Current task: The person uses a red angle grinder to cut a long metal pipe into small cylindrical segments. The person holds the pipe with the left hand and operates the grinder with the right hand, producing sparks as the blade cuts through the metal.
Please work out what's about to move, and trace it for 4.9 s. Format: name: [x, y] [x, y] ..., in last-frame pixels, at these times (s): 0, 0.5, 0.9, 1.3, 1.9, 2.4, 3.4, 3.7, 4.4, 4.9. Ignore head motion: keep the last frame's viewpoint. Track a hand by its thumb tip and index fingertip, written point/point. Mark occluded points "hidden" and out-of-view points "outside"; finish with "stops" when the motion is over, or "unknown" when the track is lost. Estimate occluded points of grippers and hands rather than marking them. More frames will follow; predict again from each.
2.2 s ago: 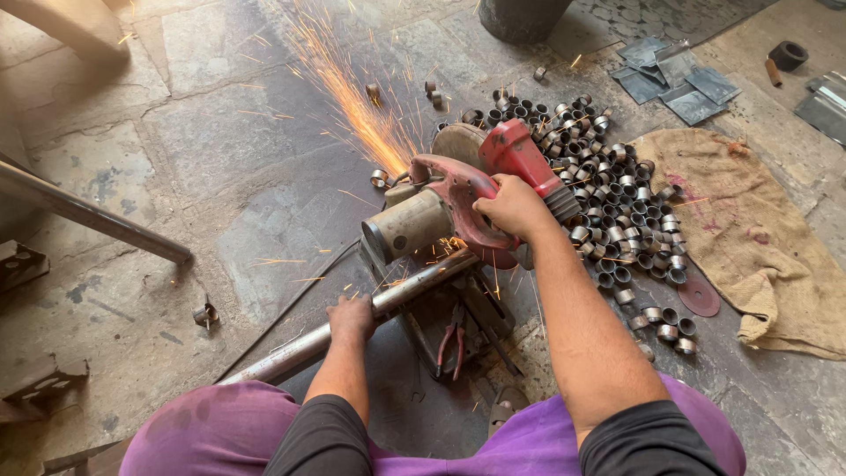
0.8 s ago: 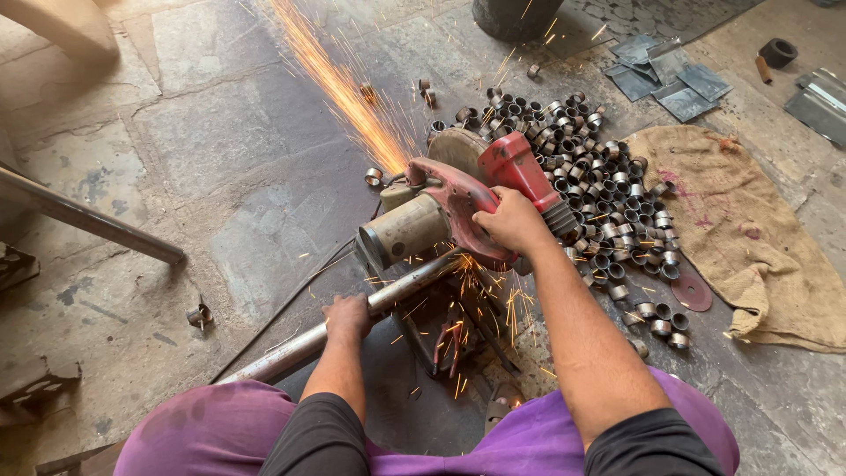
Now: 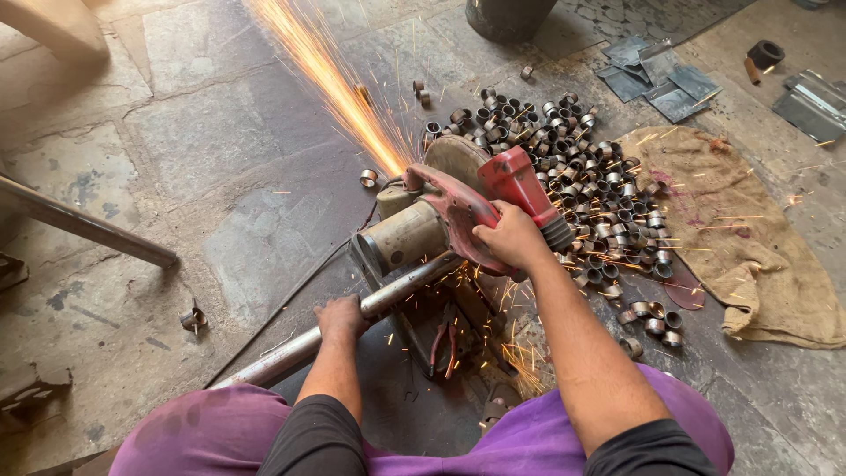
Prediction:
long steel pipe: [333, 328] [335, 329] [335, 330] [335, 329] [335, 330] [337, 331] [320, 315] [318, 310] [304, 296] [307, 294]
red cut-off grinder saw: [463, 210] [465, 216] [467, 220] [468, 220] [469, 223] [471, 225] [445, 171] [440, 167] [428, 150] [429, 152]
left hand: [369, 323]/[358, 307] [371, 324]/[359, 306] [372, 325]/[360, 307] [371, 326]/[359, 305] [373, 330]/[361, 304] [376, 334]/[362, 302] [338, 317]/[332, 298] [335, 316]/[332, 293] [314, 309]/[312, 272] [325, 294]/[334, 259]
right hand: [478, 232]/[484, 212] [483, 240]/[489, 220] [483, 245]/[489, 224] [484, 247]/[490, 227] [487, 252]/[493, 231] [490, 257]/[497, 233] [446, 168]/[453, 170] [439, 166]/[447, 166] [422, 140]/[438, 137] [426, 142]/[440, 141]

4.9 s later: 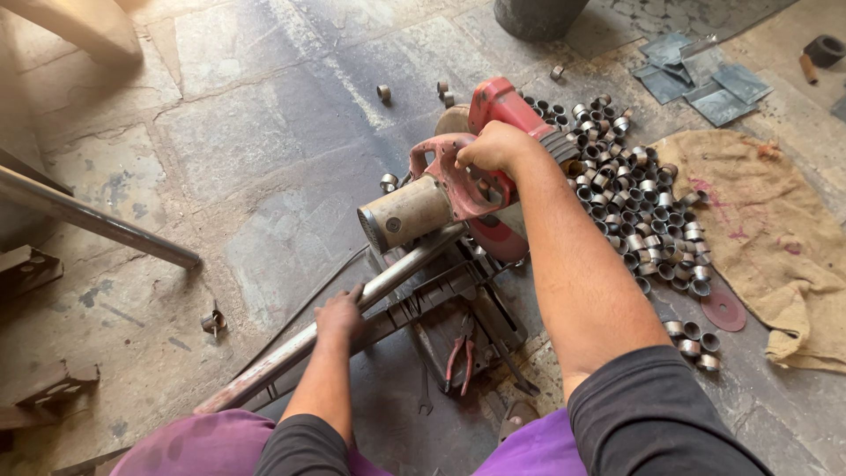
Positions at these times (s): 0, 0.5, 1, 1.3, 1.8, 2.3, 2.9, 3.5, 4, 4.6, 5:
long steel pipe: [333, 319] [335, 334] [342, 334] [350, 329] [348, 332] [342, 335] [348, 326] stops
red cut-off grinder saw: [467, 176] [466, 176] [466, 177] [466, 179] [466, 184] [469, 196] [467, 201] [464, 199] [464, 200] [468, 203] [470, 206]
left hand: [351, 319]/[362, 283] [343, 346]/[340, 316] [355, 339]/[367, 310] [372, 338]/[372, 307] [369, 335]/[371, 305] [367, 337]/[370, 305] [361, 334]/[366, 301] [355, 333]/[363, 305] [358, 332]/[365, 307] stops
right hand: [463, 166]/[478, 164] [460, 165]/[475, 161] [462, 167]/[475, 167] [464, 170]/[478, 170] [465, 175]/[480, 176] [469, 196]/[479, 199] [472, 206]/[474, 194] [464, 212]/[473, 190] [467, 212]/[474, 193] [472, 216]/[478, 199] [475, 220]/[481, 202]

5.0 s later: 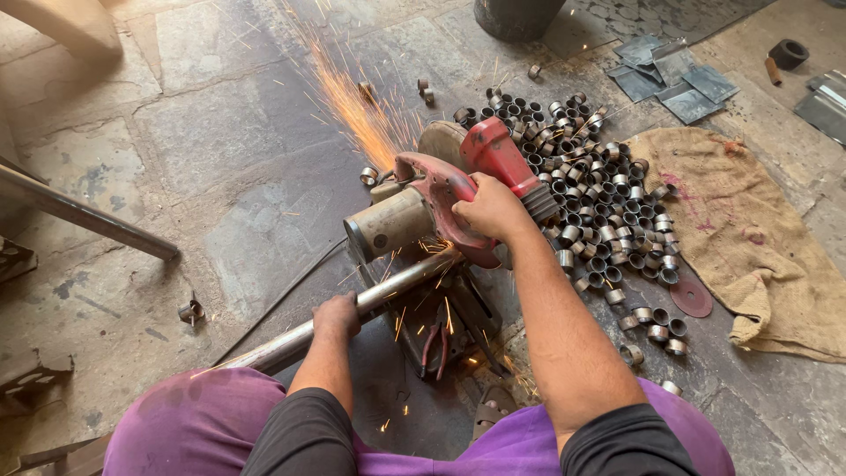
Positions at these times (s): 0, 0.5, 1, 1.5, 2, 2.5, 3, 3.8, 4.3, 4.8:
red cut-off grinder saw: [453, 198] [453, 201] [455, 203] [457, 206] [458, 210] [464, 213] [467, 218] stops
right hand: [458, 212]/[465, 194] [460, 214]/[465, 192] [461, 219]/[468, 195] [465, 224]/[471, 201] [468, 229]/[475, 206] [473, 238]/[481, 212] [478, 245]/[484, 219] [477, 255]/[485, 227] stops

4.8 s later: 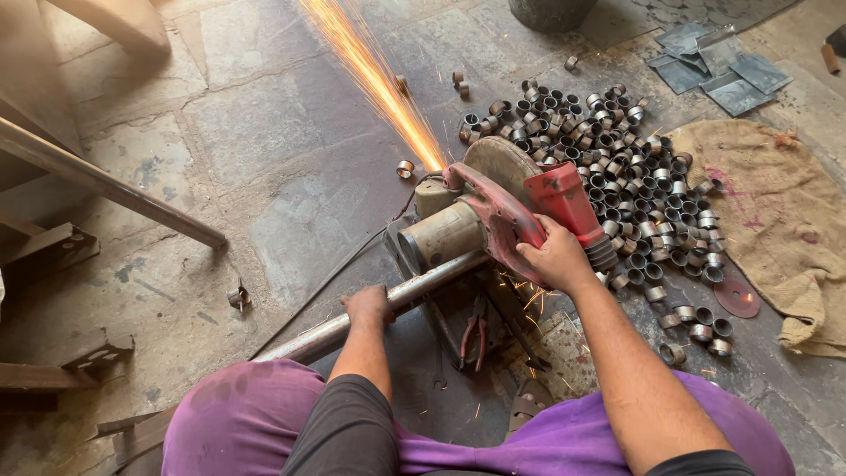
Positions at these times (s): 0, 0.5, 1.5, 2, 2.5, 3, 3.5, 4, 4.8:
long steel pipe: [370, 311] [369, 311] [372, 303] [382, 296] [378, 294] stops
red cut-off grinder saw: [505, 214] [505, 215] [493, 158] [492, 158] [492, 162] [494, 172] stops
left hand: [389, 320]/[384, 296] [389, 322]/[383, 299] [380, 306]/[382, 290] [396, 302]/[387, 274] [396, 296]/[385, 283] [398, 297]/[385, 283] [386, 301]/[384, 282] [394, 299]/[387, 282] [395, 298]/[389, 283]
right hand: [520, 247]/[528, 221] [519, 247]/[527, 219] [491, 153]/[494, 147] [491, 157]/[496, 158] [495, 164]/[497, 167] [497, 178]/[501, 173] [496, 180]/[500, 169] [497, 180]/[500, 170] [499, 183]/[504, 175]

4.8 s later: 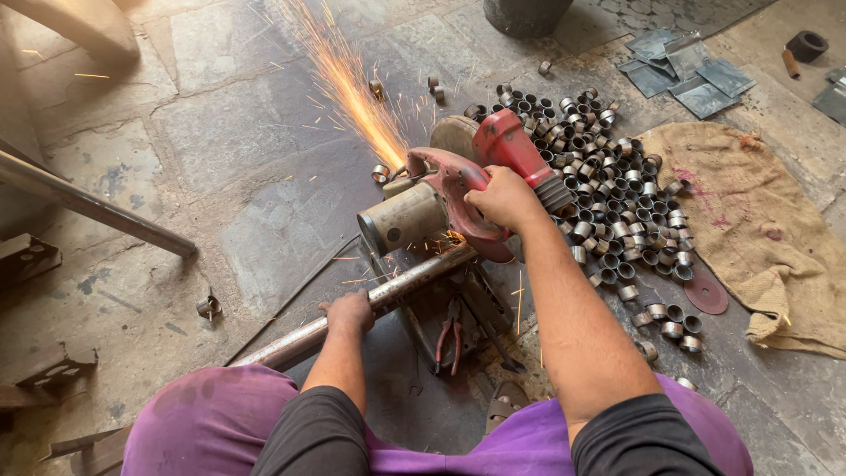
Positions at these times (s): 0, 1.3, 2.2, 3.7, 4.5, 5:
red cut-off grinder saw: [467, 192] [469, 197] [472, 203] [478, 215] [481, 221] [481, 223]
right hand: [470, 199]/[475, 190] [474, 214]/[481, 198] [479, 224]/[487, 206] [487, 243]/[496, 219] [491, 249]/[498, 226] [494, 251]/[501, 229]

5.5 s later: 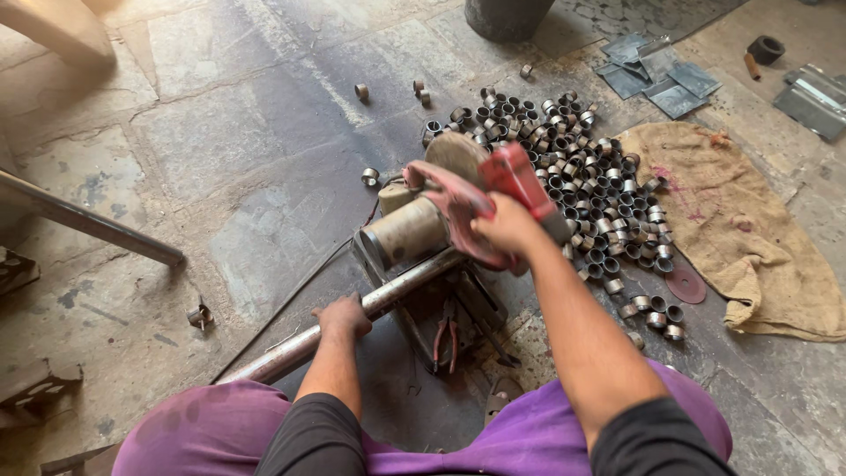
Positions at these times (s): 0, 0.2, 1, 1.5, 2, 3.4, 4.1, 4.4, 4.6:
red cut-off grinder saw: [464, 205] [460, 181] [445, 177] [448, 183] [448, 184] [447, 188] [449, 193] stops
left hand: [359, 325]/[356, 299] [356, 332]/[351, 302] [355, 314]/[354, 296] [349, 311]/[353, 297] [349, 312]/[353, 295] [351, 311]/[355, 295] [355, 308]/[357, 297] [357, 320]/[356, 298] [355, 308]/[357, 298]
right hand: [474, 228]/[479, 212] [458, 183]/[462, 178] [450, 176]/[451, 177] [452, 188]/[455, 183] [452, 190]/[458, 183] [451, 194]/[459, 188] [455, 203]/[463, 193] stops

